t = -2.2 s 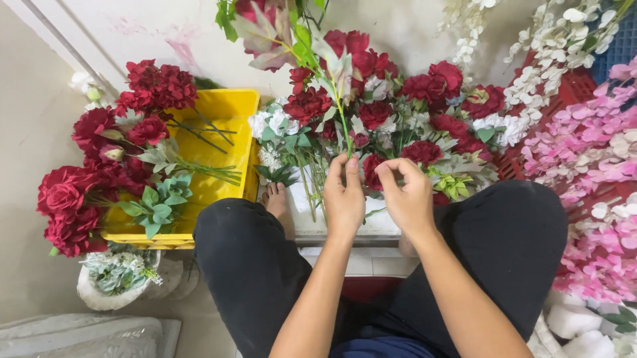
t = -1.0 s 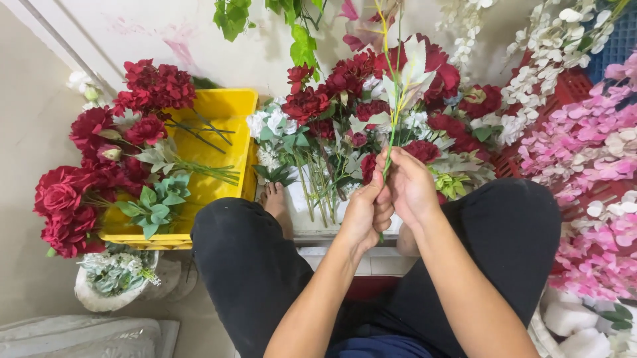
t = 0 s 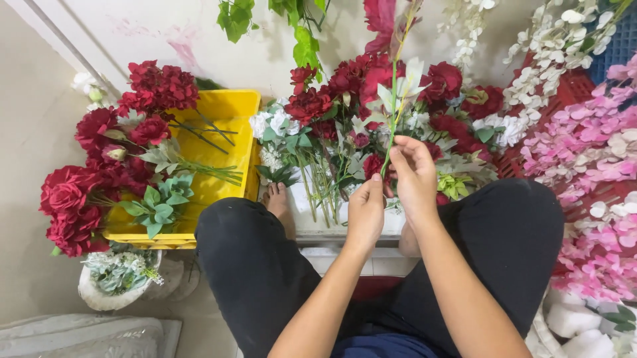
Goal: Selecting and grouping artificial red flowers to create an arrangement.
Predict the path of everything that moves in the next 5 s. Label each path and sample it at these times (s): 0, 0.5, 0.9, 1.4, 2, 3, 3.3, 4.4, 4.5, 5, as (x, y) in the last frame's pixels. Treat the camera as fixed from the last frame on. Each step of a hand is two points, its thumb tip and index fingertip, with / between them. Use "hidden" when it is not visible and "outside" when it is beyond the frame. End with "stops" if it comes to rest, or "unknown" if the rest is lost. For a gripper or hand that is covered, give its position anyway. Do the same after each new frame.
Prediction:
red peony stem with pink bud and grey-green leaves: (398, 80) (419, 90) (414, 90) (320, 106) (196, 139) (129, 157) (144, 158) (136, 142) (142, 146) (134, 167)
left hand: (376, 175)/(391, 196) (391, 188)/(396, 198) (388, 187)/(398, 202) (318, 199)/(313, 184) (225, 217)/(227, 206) (189, 168)/(178, 169) (201, 169)/(181, 170) (187, 142)/(174, 137) (188, 148)/(179, 147) (200, 156)/(176, 143)
right hand: (393, 151)/(394, 140) (399, 154)/(393, 141) (395, 155)/(390, 145) (321, 166)/(320, 154) (243, 201)/(236, 195) (194, 171)/(193, 169) (208, 174)/(208, 169) (198, 181)/(193, 170) (199, 181)/(195, 171) (198, 180)/(198, 177)

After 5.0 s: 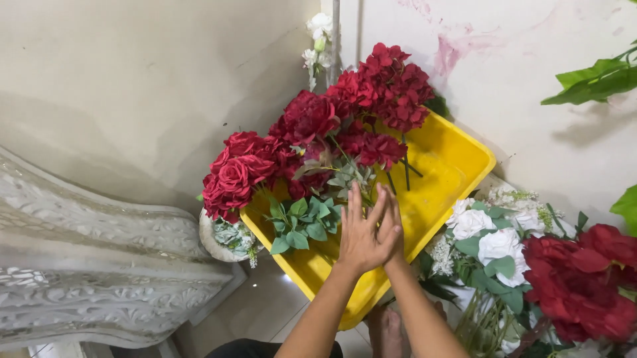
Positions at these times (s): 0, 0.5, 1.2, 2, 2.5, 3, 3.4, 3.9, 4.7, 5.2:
left hand: (400, 228)/(385, 189) (419, 341)/(398, 278) outside outside outside outside outside outside outside outside
right hand: (369, 228)/(370, 220) (387, 271)/(381, 267) outside outside outside outside outside outside outside outside

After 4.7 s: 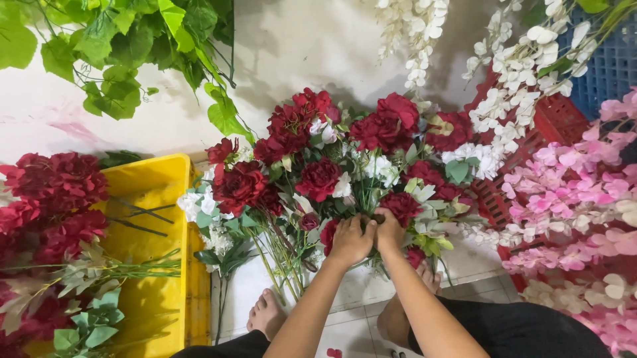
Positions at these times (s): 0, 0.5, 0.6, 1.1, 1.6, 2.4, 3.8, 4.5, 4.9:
red peony stem with two blooms, bud and pale leaves: (416, 162) (407, 161) (407, 156) (397, 145) (399, 137) (322, 193) (332, 284) (329, 277) (334, 277)
left hand: (374, 219)/(359, 216) (373, 204)/(360, 199) (373, 206)/(359, 198) (371, 210)/(369, 199) (376, 206)/(385, 196) (328, 270)/(347, 258) (321, 345)/(327, 334) (318, 349)/(321, 330) (323, 352)/(336, 327)
right hand: (370, 219)/(374, 213) (367, 205)/(364, 210) (367, 206)/(364, 210) (365, 213)/(362, 217) (366, 222)/(364, 218) outside/(365, 322) (335, 311)/(320, 265) (333, 299)/(327, 257) (329, 299)/(327, 276)

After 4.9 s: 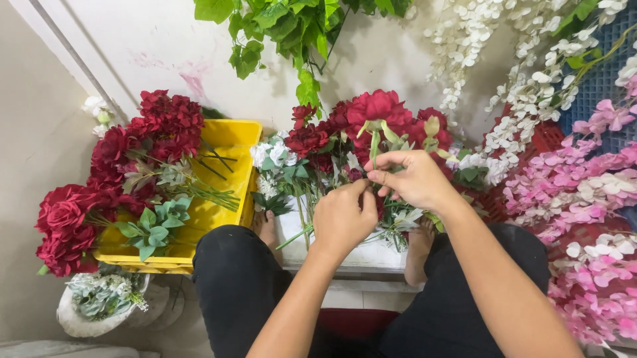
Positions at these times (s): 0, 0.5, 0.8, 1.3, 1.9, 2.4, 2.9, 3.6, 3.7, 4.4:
red peony stem with two blooms, bud and pale leaves: (383, 149) (387, 135) (361, 134) (352, 135) (355, 138) (362, 139) (353, 140) (353, 145) (353, 145) (360, 150)
left hand: (365, 193)/(372, 191) (368, 182)/(382, 181) (365, 183)/(371, 182) (348, 177)/(363, 173) (350, 169)/(366, 178) (358, 171)/(367, 185) (355, 172)/(364, 183) (353, 173)/(364, 183) (353, 173)/(364, 184) (367, 175)/(365, 199)
right hand: (372, 175)/(371, 167) (367, 165)/(367, 158) (369, 159)/(373, 153) (377, 151)/(377, 151) (377, 156)/(372, 151) (375, 161)/(378, 150) (376, 161)/(377, 153) (365, 168)/(370, 162) (365, 168)/(370, 160) (373, 165)/(380, 156)

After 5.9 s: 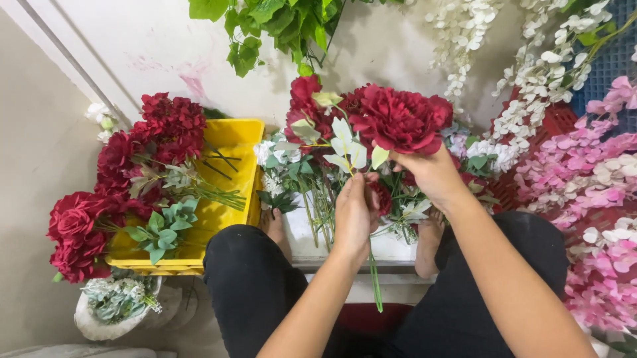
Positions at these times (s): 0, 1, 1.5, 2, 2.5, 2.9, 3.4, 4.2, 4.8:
red peony stem with two blooms, bud and pale leaves: (353, 142) (377, 133) (384, 132) (387, 132) (384, 132) (387, 132) (386, 132) (401, 135) (389, 134)
left hand: (355, 172)/(374, 179) (348, 172)/(343, 163) (366, 172)/(373, 171) (371, 178)/(375, 173) (375, 179)/(378, 175) (379, 180)/(381, 179) (371, 177)/(373, 175) (389, 187)/(393, 185) (378, 180)/(381, 177)
right hand: (383, 148)/(390, 150) (398, 149)/(391, 147) (386, 139)/(381, 138) (386, 137)/(388, 134) (398, 132)/(395, 131) (394, 130)/(399, 140) (398, 137)/(392, 130) (407, 126)/(401, 127) (409, 127)/(396, 135)

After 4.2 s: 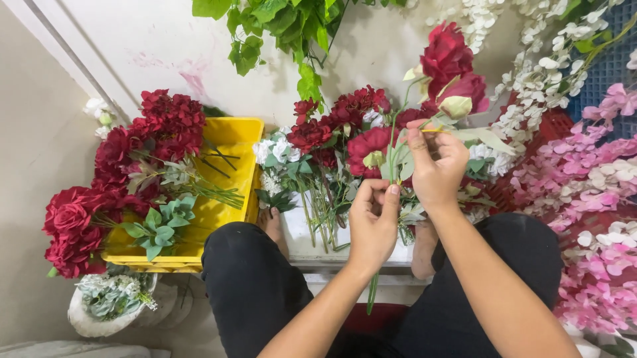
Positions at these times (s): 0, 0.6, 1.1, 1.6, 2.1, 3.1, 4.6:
red peony stem with two blooms, bud and pale leaves: (405, 136) (393, 135) (423, 129) (395, 137) (390, 141) (408, 140) (398, 156)
left hand: (393, 187)/(396, 186) (381, 181)/(384, 178) (405, 194)/(408, 194) (378, 178)/(380, 176) (378, 181)/(382, 180) (393, 191)/(393, 181) (385, 182)/(384, 179)
right hand: (412, 127)/(406, 128) (414, 128)/(400, 136) (422, 129)/(413, 147) (408, 137)/(408, 148) (406, 149)/(405, 125) (400, 146)/(404, 134) (389, 155)/(388, 150)

